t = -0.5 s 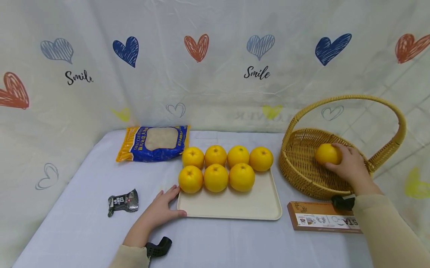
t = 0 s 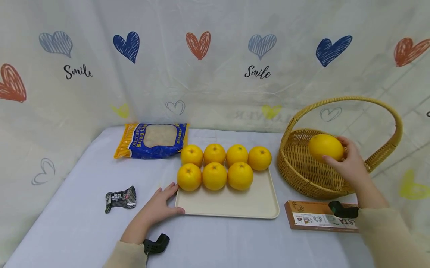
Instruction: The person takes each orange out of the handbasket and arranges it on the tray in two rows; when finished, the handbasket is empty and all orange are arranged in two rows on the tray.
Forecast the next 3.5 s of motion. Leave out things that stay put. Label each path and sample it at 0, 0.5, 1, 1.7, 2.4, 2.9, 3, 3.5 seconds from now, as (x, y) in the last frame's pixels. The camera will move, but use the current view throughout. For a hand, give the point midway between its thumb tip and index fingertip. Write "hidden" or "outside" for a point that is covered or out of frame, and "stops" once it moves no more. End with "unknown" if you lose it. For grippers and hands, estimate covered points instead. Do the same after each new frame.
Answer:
yellow-orange orange: (326, 148) (302, 154) (282, 165) (275, 170) (269, 176) stops
right hand: (338, 145) (314, 153) (290, 161) (283, 167) (277, 174) (273, 175) stops

